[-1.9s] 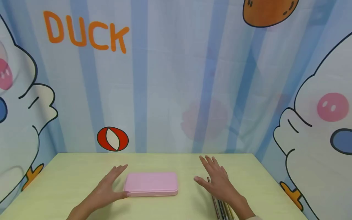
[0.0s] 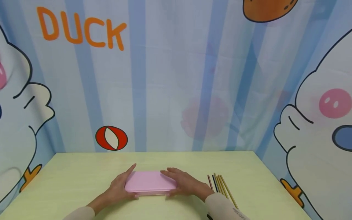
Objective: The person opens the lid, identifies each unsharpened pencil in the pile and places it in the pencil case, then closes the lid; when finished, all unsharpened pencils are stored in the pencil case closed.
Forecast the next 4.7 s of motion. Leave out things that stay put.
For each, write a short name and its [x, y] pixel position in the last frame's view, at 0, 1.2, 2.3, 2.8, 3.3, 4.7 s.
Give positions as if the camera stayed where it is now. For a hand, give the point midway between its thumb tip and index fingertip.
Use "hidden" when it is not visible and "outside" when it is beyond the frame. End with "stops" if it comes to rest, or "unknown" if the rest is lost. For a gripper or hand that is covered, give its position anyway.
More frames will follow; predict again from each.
right hand: [164, 177] [162, 179] [163, 180] [163, 180] [166, 179] [174, 160]

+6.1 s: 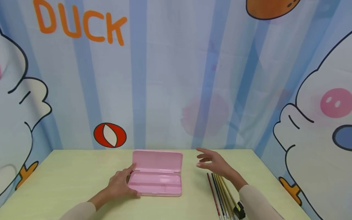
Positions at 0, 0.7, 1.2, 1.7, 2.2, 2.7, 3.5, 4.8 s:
yellow unsharpened pencil: [230, 194] [230, 194] [230, 194] [234, 195] [237, 194] [237, 191] [233, 176] [196, 171]
right hand: [195, 153] [219, 171] [224, 182] [225, 183] [227, 182] [228, 180] [225, 169] [190, 163]

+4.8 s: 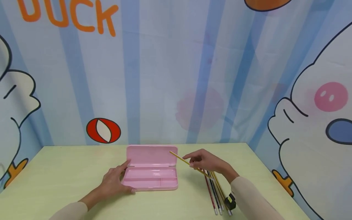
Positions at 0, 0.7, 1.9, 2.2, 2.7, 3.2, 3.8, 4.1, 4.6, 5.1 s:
yellow unsharpened pencil: [192, 166] [171, 164] [152, 176] [151, 176] stops
right hand: [186, 158] [167, 159] [150, 170] [150, 170] [159, 164] [184, 160] [205, 165] [210, 169] [214, 175] [214, 177]

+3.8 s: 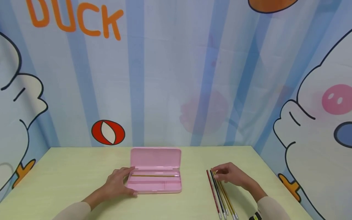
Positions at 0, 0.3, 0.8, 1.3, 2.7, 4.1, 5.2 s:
yellow unsharpened pencil: [226, 194] [226, 194] [226, 194] [226, 194] [231, 189] [217, 176] [174, 169]
right hand: [209, 168] [214, 172] [218, 178] [218, 180] [221, 179] [208, 167] [169, 162]

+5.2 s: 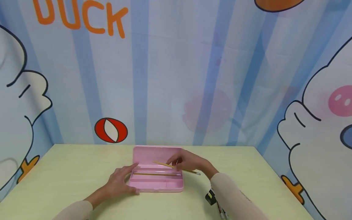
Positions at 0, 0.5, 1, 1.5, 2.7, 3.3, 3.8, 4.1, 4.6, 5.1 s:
yellow unsharpened pencil: [177, 168] [158, 170] [158, 177] stops
right hand: [172, 161] [158, 166] [155, 171] [155, 171] [182, 161] [205, 165] [213, 173] [216, 177] [218, 181] [220, 180]

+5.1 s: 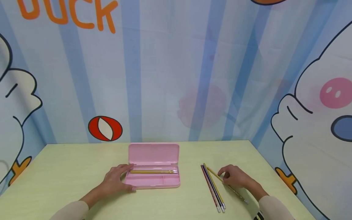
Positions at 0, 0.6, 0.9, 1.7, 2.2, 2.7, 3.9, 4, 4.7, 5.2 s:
yellow unsharpened pencil: [226, 184] [228, 182] [228, 183] [227, 180] [224, 176] [221, 177] [188, 166] [184, 165] [159, 168] [153, 174]
right hand: [216, 174] [218, 171] [218, 173] [219, 171] [217, 170] [210, 164] [180, 158] [177, 158] [156, 163] [151, 167]

